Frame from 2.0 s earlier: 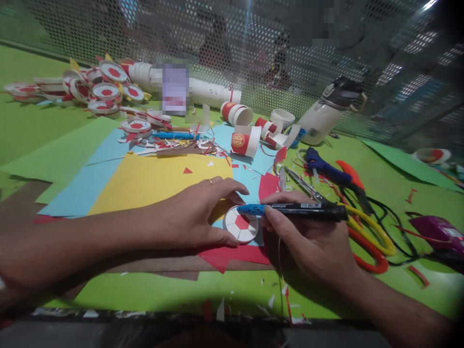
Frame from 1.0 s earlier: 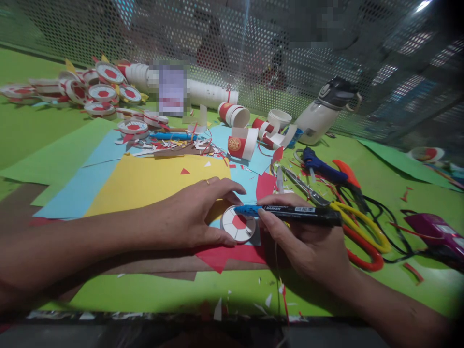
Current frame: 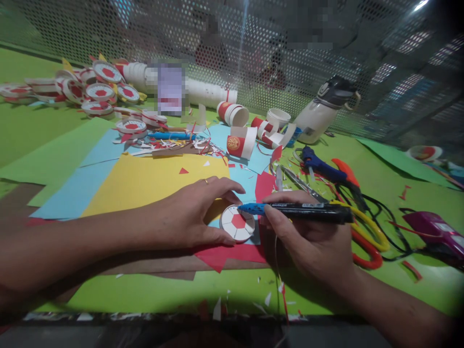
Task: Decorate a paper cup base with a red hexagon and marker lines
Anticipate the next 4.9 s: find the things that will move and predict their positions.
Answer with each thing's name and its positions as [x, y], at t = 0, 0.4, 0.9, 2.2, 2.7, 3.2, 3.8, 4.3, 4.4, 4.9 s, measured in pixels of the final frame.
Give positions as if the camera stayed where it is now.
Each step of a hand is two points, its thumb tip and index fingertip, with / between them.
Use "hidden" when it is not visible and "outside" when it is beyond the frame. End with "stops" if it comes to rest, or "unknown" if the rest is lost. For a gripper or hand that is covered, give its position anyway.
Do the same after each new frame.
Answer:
black marker with blue tip: [295, 212] [293, 211] [290, 210] [301, 211] [294, 210] [292, 210] [292, 212] [291, 213] [291, 213] [310, 213]
right hand: [267, 211]/[266, 207] [265, 211]/[264, 207] [265, 211]/[264, 206] [271, 209]/[273, 209] [266, 210]/[265, 205] [265, 211]/[264, 207] [262, 213]/[263, 213] [262, 214]/[265, 225] [263, 214]/[266, 226] [276, 209]/[280, 207]

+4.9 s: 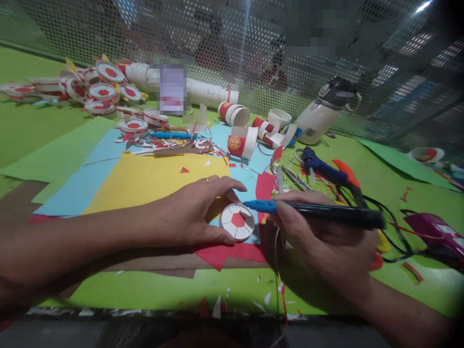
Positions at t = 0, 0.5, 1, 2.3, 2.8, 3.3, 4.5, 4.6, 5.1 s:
black marker with blue tip: [310, 212] [319, 207] [305, 198] [297, 200] [289, 203] [285, 206] [281, 210] [281, 210] [318, 202]
right hand: [277, 208]/[280, 206] [288, 200]/[286, 204] [291, 190]/[287, 211] [274, 202]/[272, 198] [262, 207]/[262, 204] [258, 210]/[257, 206] [253, 214]/[250, 215] [253, 213]/[250, 214] [280, 197]/[280, 197]

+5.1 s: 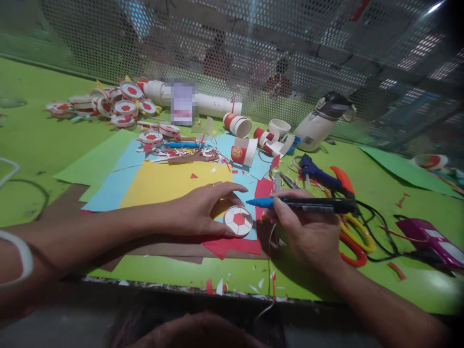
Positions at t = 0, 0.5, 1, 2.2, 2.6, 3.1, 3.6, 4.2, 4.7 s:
black marker with blue tip: [301, 205] [278, 207] [276, 208] [274, 206] [275, 205] [282, 204] [278, 206] stops
right hand: [272, 200]/[272, 201] [258, 210]/[257, 207] [254, 210]/[255, 207] [252, 210]/[254, 208] [257, 206]/[258, 206] [262, 203]/[263, 205] [258, 209]/[259, 206] [256, 208]/[258, 206] [255, 206]/[257, 208]

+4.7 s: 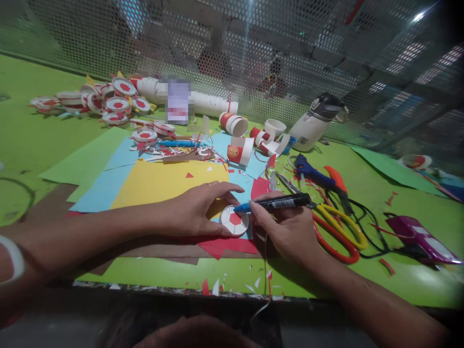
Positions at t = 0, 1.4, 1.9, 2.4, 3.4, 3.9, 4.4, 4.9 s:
black marker with blue tip: [272, 204] [283, 208] [275, 207] [272, 207] [269, 206] [269, 206] [270, 207] [310, 200]
right hand: [251, 206]/[254, 207] [262, 207]/[260, 205] [253, 209]/[254, 208] [250, 209]/[251, 209] [248, 209]/[249, 209] [247, 208]/[249, 208] [249, 210]/[249, 211] [279, 198]/[278, 194]

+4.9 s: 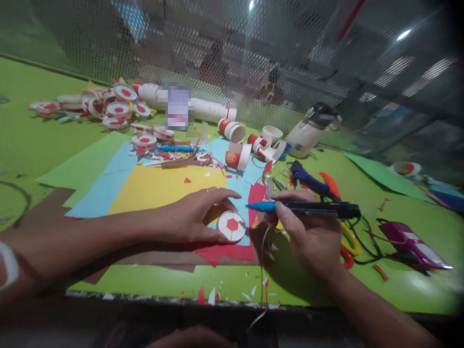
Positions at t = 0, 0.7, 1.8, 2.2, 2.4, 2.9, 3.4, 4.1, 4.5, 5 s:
black marker with blue tip: [302, 209] [337, 143] [297, 136] [290, 139] [292, 139] [345, 120] [278, 199] [268, 208] [273, 209] [268, 205]
right hand: [273, 206]/[272, 202] [337, 133]/[332, 136] [290, 133]/[294, 131] [287, 139]/[291, 136] [287, 137]/[291, 135] [368, 104]/[342, 114] [270, 192]/[275, 195] [260, 204]/[256, 202] [257, 205]/[259, 211] [249, 205]/[252, 207]

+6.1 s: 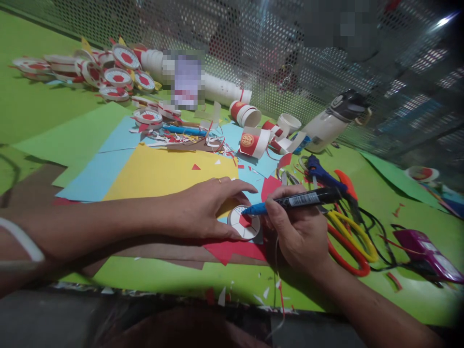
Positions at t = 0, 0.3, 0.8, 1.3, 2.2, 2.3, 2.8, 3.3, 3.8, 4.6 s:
black marker with blue tip: [291, 202] [291, 203] [289, 203] [288, 203] [295, 203] [295, 202] [293, 202] [291, 202] [290, 201] [319, 206]
left hand: [242, 236]/[256, 193] [242, 236]/[256, 193] [241, 234]/[256, 194] [242, 236]/[256, 194] [241, 236]/[256, 194] [241, 236]/[256, 194] [243, 236]/[255, 194] [242, 236]/[255, 194] [241, 236]/[255, 195] [244, 249]/[256, 192]
right hand: [266, 200]/[271, 205] [267, 201]/[271, 202] [265, 202]/[271, 205] [263, 203]/[269, 205] [268, 201]/[274, 206] [267, 202]/[273, 207] [265, 202]/[272, 206] [265, 201]/[273, 207] [262, 199]/[270, 206] [288, 200]/[294, 207]

